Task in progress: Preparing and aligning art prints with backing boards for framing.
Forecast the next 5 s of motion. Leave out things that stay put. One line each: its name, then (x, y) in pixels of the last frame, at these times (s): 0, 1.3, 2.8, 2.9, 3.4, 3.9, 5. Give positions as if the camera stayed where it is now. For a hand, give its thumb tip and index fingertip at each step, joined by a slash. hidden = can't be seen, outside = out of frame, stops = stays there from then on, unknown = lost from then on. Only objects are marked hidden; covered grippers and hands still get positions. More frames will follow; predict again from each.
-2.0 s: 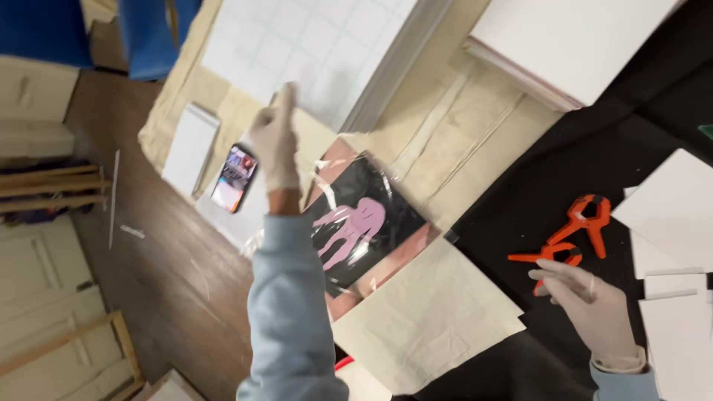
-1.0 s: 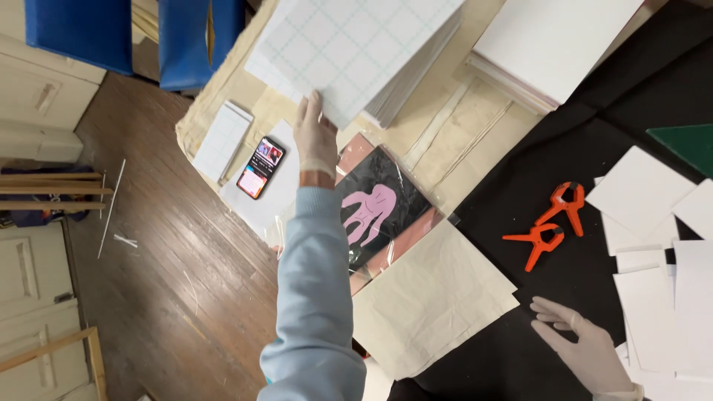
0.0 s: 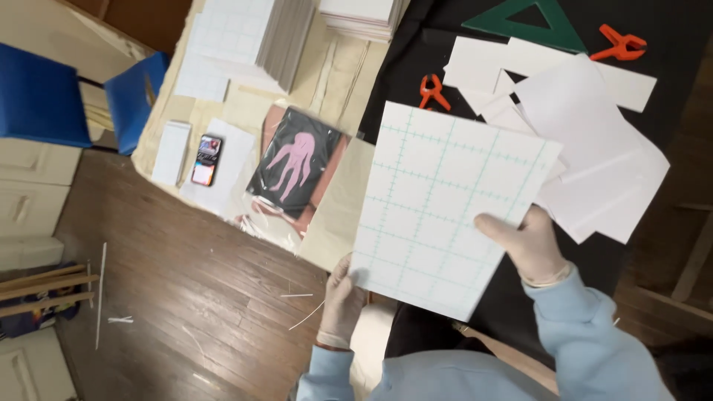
white backing board with green grid: (448, 206) (485, 236) (446, 266) (453, 253) (480, 242) (466, 243) (452, 252)
left hand: (354, 274)/(358, 254) (416, 250)/(424, 230) (478, 271)/(502, 264) (461, 271)/(495, 264) (331, 273)/(348, 253) (380, 283)/(394, 263) (416, 293)/(436, 268)
right hand: (484, 221)/(480, 204) (538, 248)/(538, 230) (469, 296)/(472, 283) (466, 291)/(473, 277) (493, 284)/(509, 276) (466, 310)/(479, 294) (432, 294)/(444, 280)

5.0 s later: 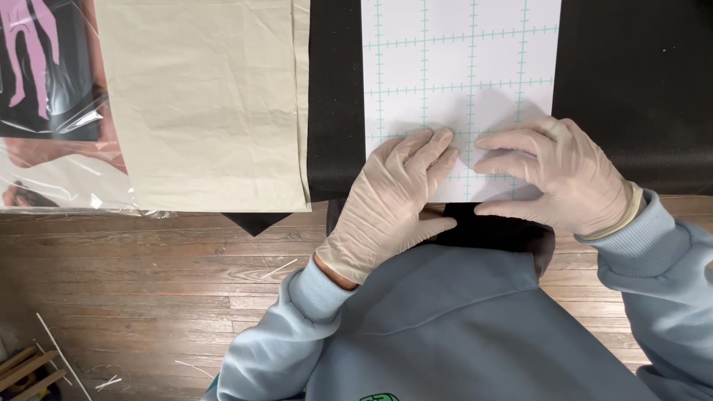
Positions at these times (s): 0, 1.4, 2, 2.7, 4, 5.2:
white backing board with green grid: (460, 84) (460, 86) (459, 88) (456, 86) (465, 70) (468, 56)
left hand: (448, 225)/(450, 146) (447, 224)/(449, 147) (445, 224)/(450, 147) (454, 219)/(446, 148) (455, 192)/(453, 130) (492, 267)/(488, 223)
right hand: (482, 206)/(486, 162) (497, 209)/(488, 167) (496, 204)/(487, 163) (496, 203)/(492, 178) (504, 178)/(510, 165) (503, 167)/(502, 155)

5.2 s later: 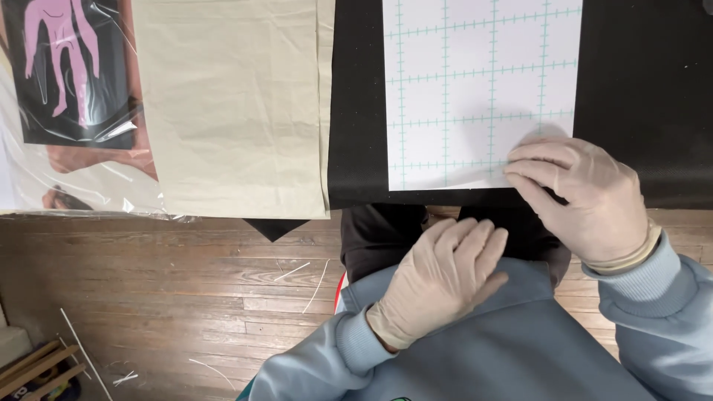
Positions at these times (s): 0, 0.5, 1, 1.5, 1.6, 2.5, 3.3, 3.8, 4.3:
left hand: (502, 279)/(499, 235) (491, 264)/(470, 195) (493, 248)/(475, 179) (493, 244)/(476, 173) (491, 242)/(478, 173) (482, 237)/(475, 174) stops
right hand: (514, 180)/(514, 168) (517, 178)/(515, 164) (515, 179)/(519, 166) (501, 231)/(501, 207) (489, 244)/(491, 205) (488, 233)/(497, 177) (483, 233)/(499, 174) (482, 234)/(499, 174) (481, 234)/(493, 176)

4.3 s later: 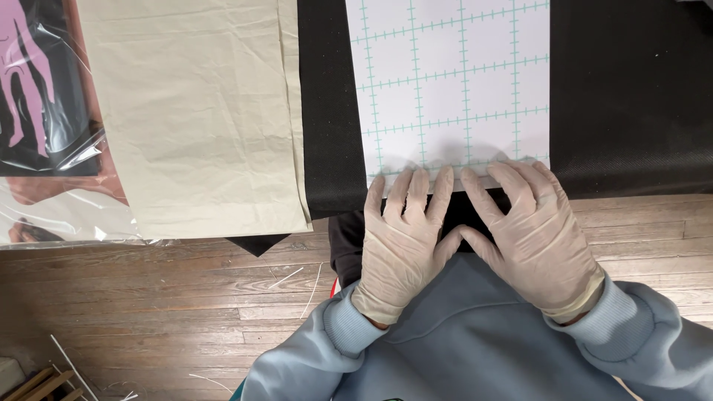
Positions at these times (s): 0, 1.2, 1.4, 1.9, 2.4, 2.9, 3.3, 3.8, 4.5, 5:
left hand: (462, 232)/(447, 168) (463, 235)/(440, 172) (462, 235)/(441, 172) (461, 230)/(442, 173) (464, 233)/(442, 174) (466, 238)/(435, 175) (460, 232)/(435, 176) (451, 224)/(438, 175) (420, 217)/(385, 161) (423, 219)/(398, 176)
right hand: (462, 232)/(469, 173) (463, 234)/(470, 177) (464, 234)/(470, 178) (462, 230)/(464, 179) (475, 222)/(482, 173) (475, 230)/(480, 175) (467, 223)/(466, 178) (473, 215)/(459, 176) (498, 208)/(495, 168) (493, 204)/(483, 174)

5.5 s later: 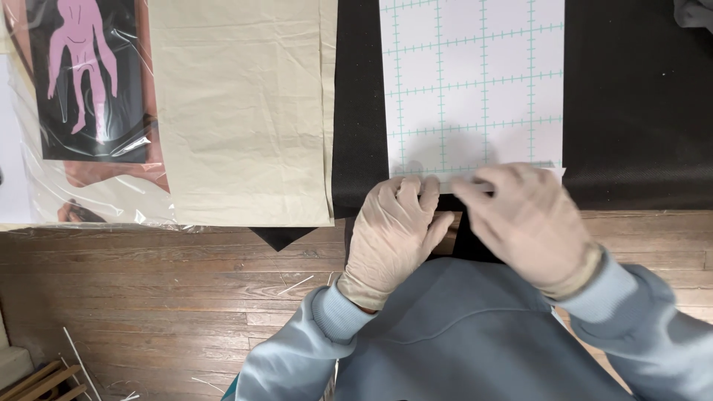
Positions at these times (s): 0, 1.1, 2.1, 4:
white backing board with green grid: (474, 80) (478, 57) (555, 56) outside
left hand: (446, 209)/(425, 174) outside (423, 227)/(416, 164) (409, 122)/(407, 51)
right hand: (478, 206)/(468, 173) (508, 261)/(494, 220) outside outside

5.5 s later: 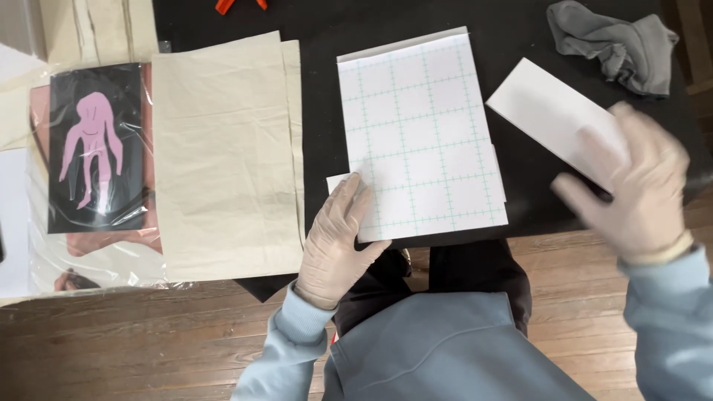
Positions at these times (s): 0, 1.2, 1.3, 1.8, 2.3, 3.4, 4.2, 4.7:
white backing board with green grid: (419, 136) (412, 131) (413, 129) (411, 133) (411, 132) (413, 133) (416, 135) (388, 160)
white rectangular board strip: (338, 184) (503, 206) (500, 203) (493, 195) (489, 173) (493, 165) (395, 202) (328, 227)
white rectangular board strip: (563, 125) (582, 126) (582, 126) (582, 126) (582, 126) (582, 126) hidden hidden
left hand: (385, 241)/(369, 191) (385, 236)/(362, 182) (386, 236)/(364, 183) (384, 231)/(363, 181) (383, 230)/(361, 181) (387, 233)/(366, 184) (374, 201)/(342, 191) (266, 284)/(264, 288)
right hand: (545, 188)/(568, 141) (487, 227)/(488, 172) (484, 229)/(486, 177) (483, 226)/(484, 183) (481, 223)/(483, 184) (489, 222)/(481, 189) (513, 199)/(513, 176) (326, 77)/(319, 66)

